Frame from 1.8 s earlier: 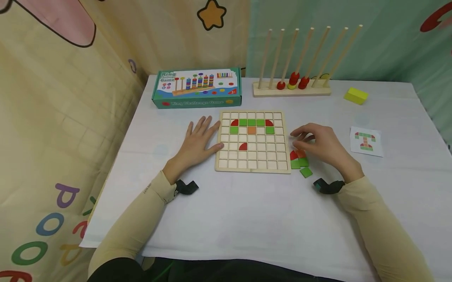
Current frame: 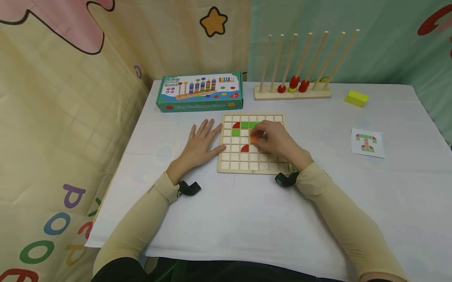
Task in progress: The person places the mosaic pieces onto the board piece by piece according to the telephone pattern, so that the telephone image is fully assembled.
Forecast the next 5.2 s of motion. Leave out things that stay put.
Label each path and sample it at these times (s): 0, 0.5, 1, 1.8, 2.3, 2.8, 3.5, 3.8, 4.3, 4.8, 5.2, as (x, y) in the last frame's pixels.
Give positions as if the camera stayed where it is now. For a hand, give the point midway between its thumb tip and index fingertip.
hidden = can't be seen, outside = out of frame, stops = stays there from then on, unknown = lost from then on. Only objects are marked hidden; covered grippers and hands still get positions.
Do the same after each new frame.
orange square tile: hidden hidden hidden (304, 156) (304, 151) (276, 148) (253, 147) stops
right hand: (251, 139) (256, 141) (290, 147) (304, 157) (303, 152) (276, 147) (253, 148) (253, 150) (276, 147) (292, 155) (293, 157)

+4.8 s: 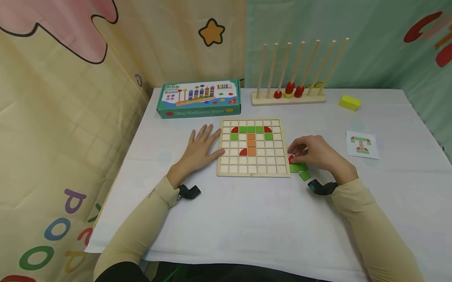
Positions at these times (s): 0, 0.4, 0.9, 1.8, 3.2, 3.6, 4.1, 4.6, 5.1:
red quarter-circle tile: (291, 159) (291, 160) (291, 157) (282, 146) (260, 152) stops
right hand: (289, 158) (290, 159) (291, 157) (284, 145) (257, 154) (256, 153) (257, 153) (257, 153) (274, 154)

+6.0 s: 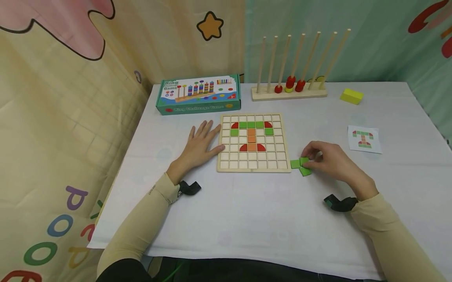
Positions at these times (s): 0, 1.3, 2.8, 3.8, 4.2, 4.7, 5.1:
green square tile: (304, 161) (252, 156) stops
green square tile: (295, 164) hidden (295, 164) (271, 151) (247, 152) (243, 156) (243, 156)
right hand: (303, 163) (253, 155) (295, 165) (273, 150) (247, 149) (242, 157) (249, 156)

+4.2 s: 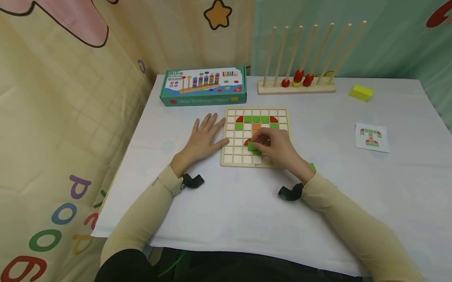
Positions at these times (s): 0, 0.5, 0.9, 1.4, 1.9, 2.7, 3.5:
green square tile: (313, 167) (313, 167) (313, 167) (313, 167) (313, 167) (310, 167) (282, 155)
right hand: (252, 144) (246, 151) (253, 151) (289, 153) (303, 163) (310, 168) (284, 159)

